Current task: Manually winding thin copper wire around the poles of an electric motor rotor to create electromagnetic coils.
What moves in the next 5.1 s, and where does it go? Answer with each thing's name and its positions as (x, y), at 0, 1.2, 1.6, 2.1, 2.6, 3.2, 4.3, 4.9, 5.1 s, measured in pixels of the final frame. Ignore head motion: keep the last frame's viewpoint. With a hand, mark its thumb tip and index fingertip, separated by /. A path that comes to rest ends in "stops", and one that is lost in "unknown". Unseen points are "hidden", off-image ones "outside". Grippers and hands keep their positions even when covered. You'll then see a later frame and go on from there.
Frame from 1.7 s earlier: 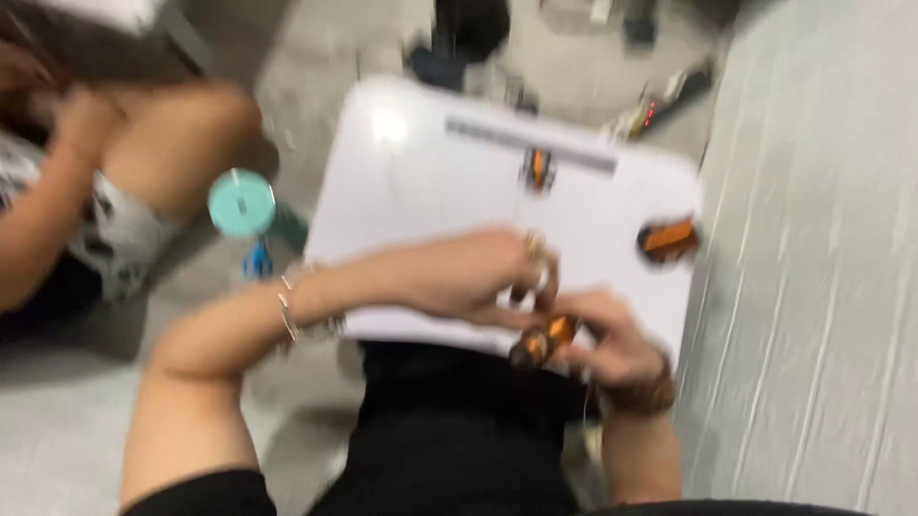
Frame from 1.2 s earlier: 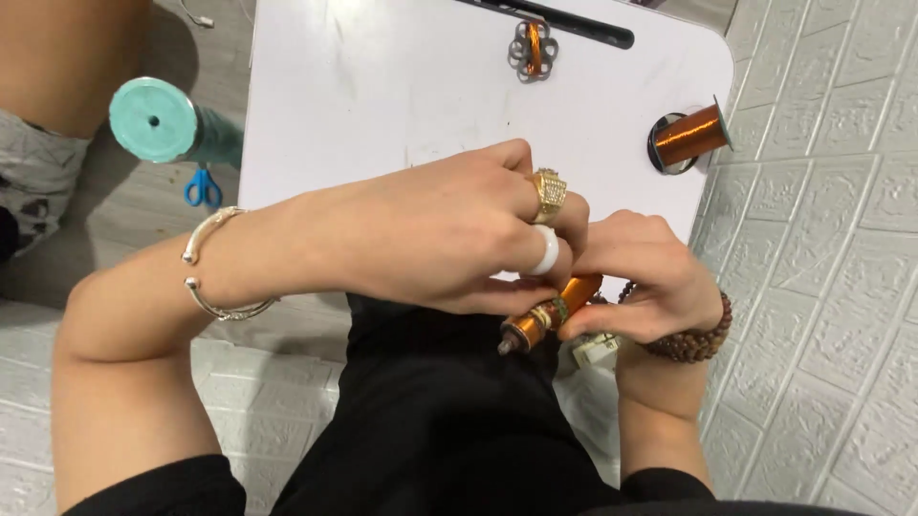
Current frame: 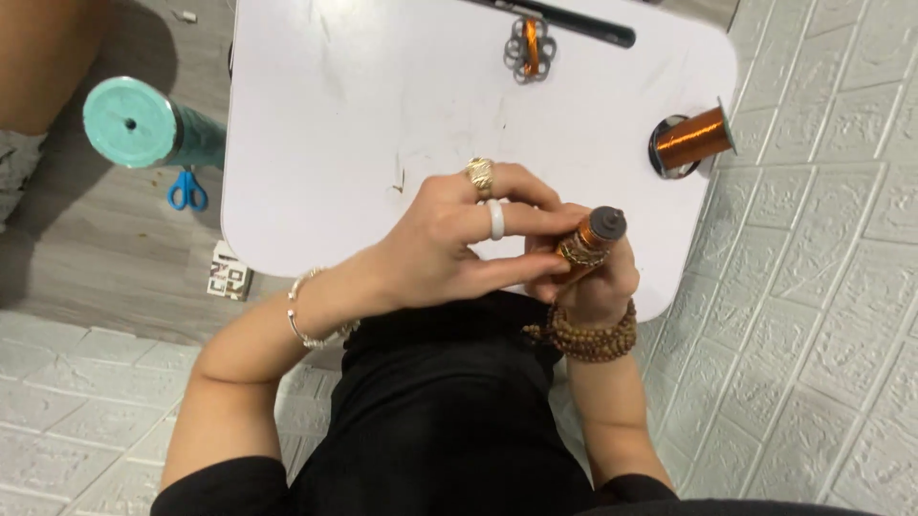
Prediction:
copper-wound motor rotor: (587, 247) (584, 227) (586, 230) (586, 229) (590, 236) (589, 252) (590, 250) (576, 247) (580, 243)
left hand: (556, 272)/(577, 230) (556, 240)/(563, 234) (551, 250)/(561, 243) (552, 247)/(565, 244) (567, 245)/(574, 253) (568, 261)/(574, 255) (556, 275)/(561, 262) (558, 254)/(550, 253) (559, 253)/(554, 250)
right hand: (606, 226)/(541, 233) (620, 204)/(555, 203) (616, 227)/(548, 212) (596, 244)/(545, 218) (597, 262)/(544, 233) (609, 277)/(541, 235) (612, 263)/(553, 240) (581, 261)/(540, 212) (581, 261)/(543, 213)

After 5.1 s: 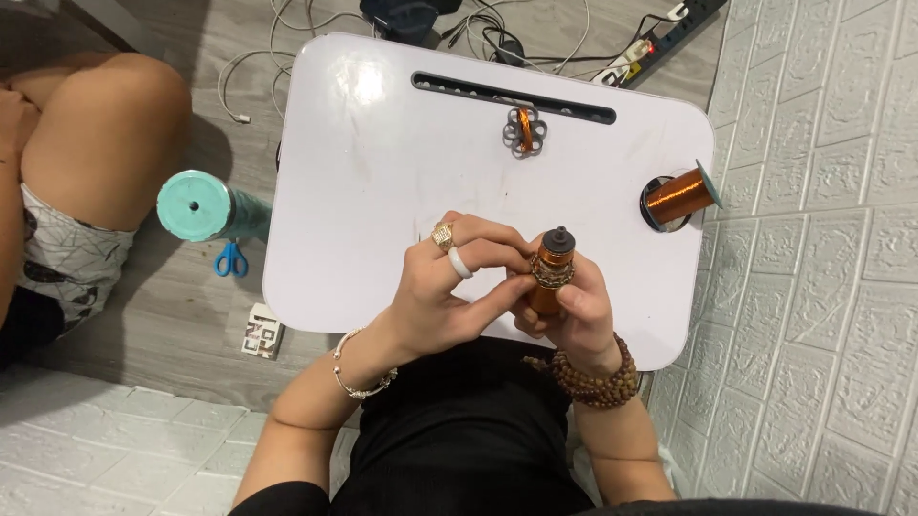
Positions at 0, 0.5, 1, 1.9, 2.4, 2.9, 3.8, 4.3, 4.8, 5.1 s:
copper-wound motor rotor: (552, 271) (542, 282) (530, 277) (506, 264) (503, 267) (510, 276) (499, 344) (493, 334) (511, 320) (517, 303)
left hand: (531, 277)/(526, 273) (533, 294)/(554, 248) (518, 295)/(549, 243) (503, 293)/(529, 243) (503, 294)/(513, 255) (498, 312)/(508, 273) (487, 348)/(517, 343) (490, 346)/(520, 332) (490, 331)/(510, 331) (492, 322)/(512, 308)
right hand: (559, 288)/(525, 253) (555, 303)/(511, 282) (536, 295)/(500, 275) (518, 287)/(490, 265) (531, 280)/(532, 265) (551, 280)/(550, 262) (543, 265)/(539, 256) (584, 249)/(570, 228) (544, 305)/(529, 302) (557, 295)/(568, 295)

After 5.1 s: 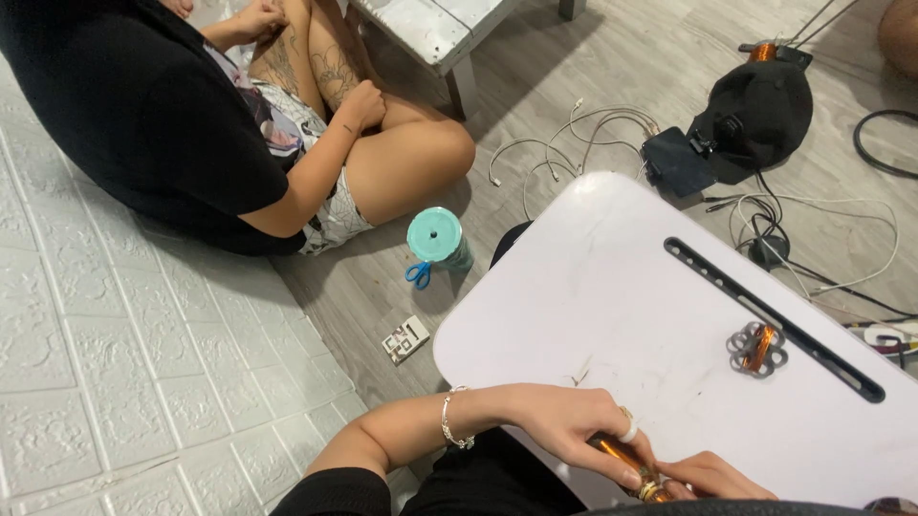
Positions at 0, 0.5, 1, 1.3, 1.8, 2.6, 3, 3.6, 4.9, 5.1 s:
copper-wound motor rotor: (631, 467) (631, 469) (645, 470) (643, 469) (660, 401) (685, 455) (675, 465) (679, 473) (662, 414) (663, 413)
left hand: (627, 477)/(644, 477) (639, 472)/(644, 470) (639, 475)/(653, 475) (636, 469)/(648, 466) (667, 412)/(686, 391) (686, 458)/(710, 434) (679, 458)/(699, 441) (670, 463)/(705, 442) (656, 424)/(680, 421) (658, 425)/(679, 421)
right hand: (663, 487)/(673, 496) (660, 472)/(661, 480) (657, 466)/(651, 466) (663, 464)/(657, 464) (677, 445)/(672, 433) (727, 467)/(719, 442) (689, 455)/(691, 452) (690, 454)/(699, 449) (672, 452)/(668, 434) (676, 453)/(667, 437)

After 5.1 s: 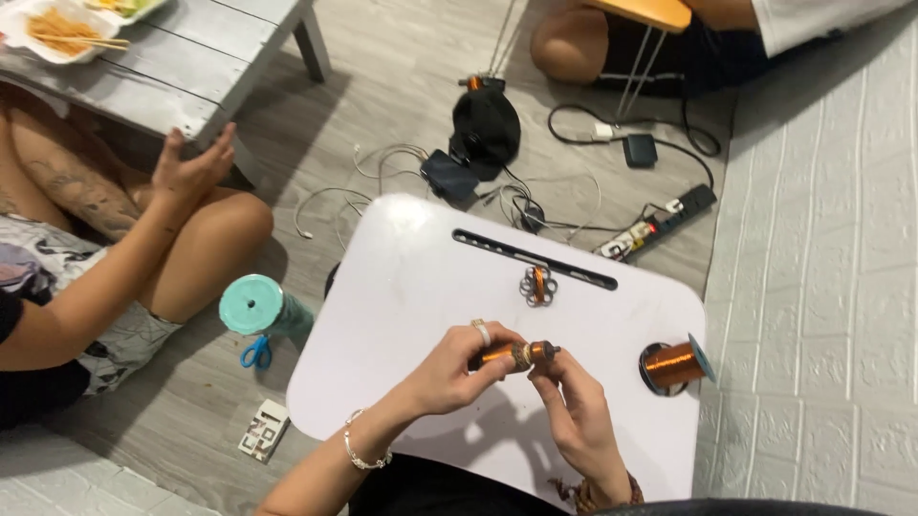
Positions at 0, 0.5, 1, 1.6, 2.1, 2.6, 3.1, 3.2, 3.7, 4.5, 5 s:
copper-wound motor rotor: (514, 355) (516, 350) (516, 348) (508, 343) (508, 336) (510, 326) (526, 331) (526, 329) (518, 331) (515, 347) (530, 347)
left hand: (510, 365)/(525, 354) (512, 362)/(520, 348) (512, 358)/(520, 339) (506, 354)/(517, 335) (508, 349)/(520, 328) (504, 328)/(520, 322) (513, 331)/(538, 324) (512, 333)/(537, 323) (514, 339)/(535, 326) (515, 359)/(534, 350) (526, 360)/(551, 333)
right hand: (538, 382)/(526, 373) (540, 374)/(526, 351) (534, 376)/(525, 371) (544, 368)/(541, 346) (541, 366)/(539, 349) (535, 353)/(548, 326) (540, 345)/(536, 346) (546, 345)/(539, 348) (539, 352)/(534, 353) (542, 367)/(534, 370) (565, 367)/(556, 368)

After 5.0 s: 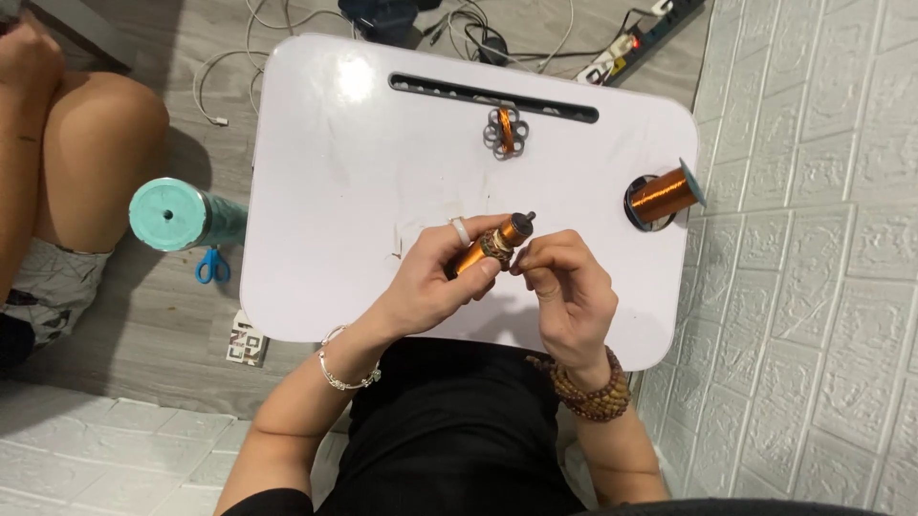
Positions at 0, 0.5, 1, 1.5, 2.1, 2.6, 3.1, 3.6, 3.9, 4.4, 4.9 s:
copper-wound motor rotor: (492, 247) (495, 227) (522, 224) (491, 228) (489, 237) (491, 196) (492, 183) (495, 181) (497, 181) (500, 184) (504, 174)
left hand: (489, 263)/(514, 225) (508, 239)/(511, 208) (525, 239)/(532, 211) (498, 237)/(505, 217) (496, 254)/(504, 222) (499, 215)/(513, 189) (500, 198)/(510, 179) (503, 197)/(511, 177) (504, 196)/(512, 176) (509, 199)/(514, 179) (516, 183)/(521, 174)
right hand: (532, 262)/(523, 265) (556, 249)/(556, 247) (591, 271)/(578, 261) (573, 281)/(563, 274) (515, 256)/(524, 242) (508, 224)/(510, 210) (506, 212)/(511, 197) (528, 209)/(528, 191) (774, 160)/(774, 155) (619, 112)/(606, 116) (595, 105)/(578, 126)

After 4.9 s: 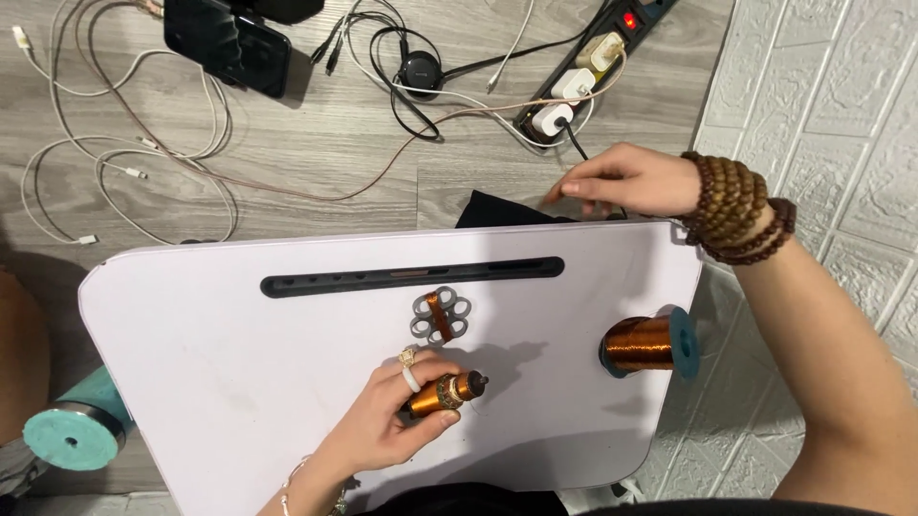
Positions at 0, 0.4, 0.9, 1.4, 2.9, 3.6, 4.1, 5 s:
copper-wound motor rotor: (443, 394) (445, 395) (447, 385) (442, 372) (362, 396) (376, 392) (375, 382) (364, 388)
left hand: (459, 417)/(467, 382) (462, 418)/(468, 382) (464, 405)/(473, 373) (454, 392)/(460, 359) (375, 414)/(381, 374) (396, 409)/(403, 371) (394, 405)/(399, 365) (381, 408)/(392, 375)
right hand: (569, 190)/(548, 205) (545, 193)/(550, 197) (910, 263)/(914, 260) outside (484, 414)/(494, 375) (668, 120)/(661, 112) (602, 75)/(598, 68) (741, 200)/(738, 170)

